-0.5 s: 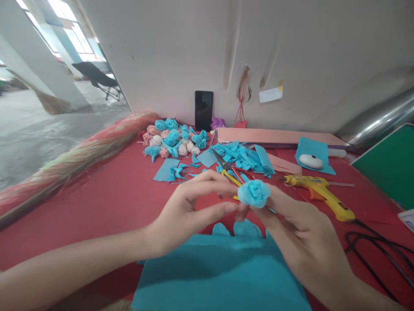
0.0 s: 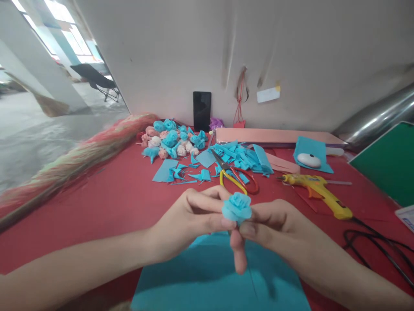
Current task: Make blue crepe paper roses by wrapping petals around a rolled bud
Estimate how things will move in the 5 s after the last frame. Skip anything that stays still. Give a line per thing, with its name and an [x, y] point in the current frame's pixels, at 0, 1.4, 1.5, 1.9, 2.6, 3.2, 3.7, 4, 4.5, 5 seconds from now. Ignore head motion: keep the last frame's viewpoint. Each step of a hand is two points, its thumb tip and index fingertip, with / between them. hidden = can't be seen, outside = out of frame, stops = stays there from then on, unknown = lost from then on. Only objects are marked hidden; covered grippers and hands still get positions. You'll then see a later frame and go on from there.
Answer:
blue crepe paper rose: [237, 208] [254, 185] [258, 173] [254, 164] [253, 166] [252, 166] [264, 178] [258, 207] [255, 206] [258, 210]
blue crepe paper petal: [247, 229] [247, 229] [247, 229] [247, 229] [248, 228] [244, 218] [233, 188] [233, 192] [237, 188] [245, 195]
left hand: [234, 222]/[237, 236] [235, 217]/[250, 212] [235, 225]/[249, 228] [241, 236]/[249, 224] [241, 224]/[238, 227] [241, 212]/[235, 213] [233, 182]/[227, 182] [230, 184]/[229, 184] [238, 197]/[251, 197] [243, 215]/[263, 224]
right hand: [234, 223]/[228, 259] [257, 198]/[247, 211] [262, 188]/[253, 203] [259, 176]/[252, 190] [256, 177]/[248, 188] [255, 178]/[247, 189] [259, 184]/[247, 192] [253, 200]/[245, 219] [246, 205]/[244, 227] [247, 205]/[248, 231]

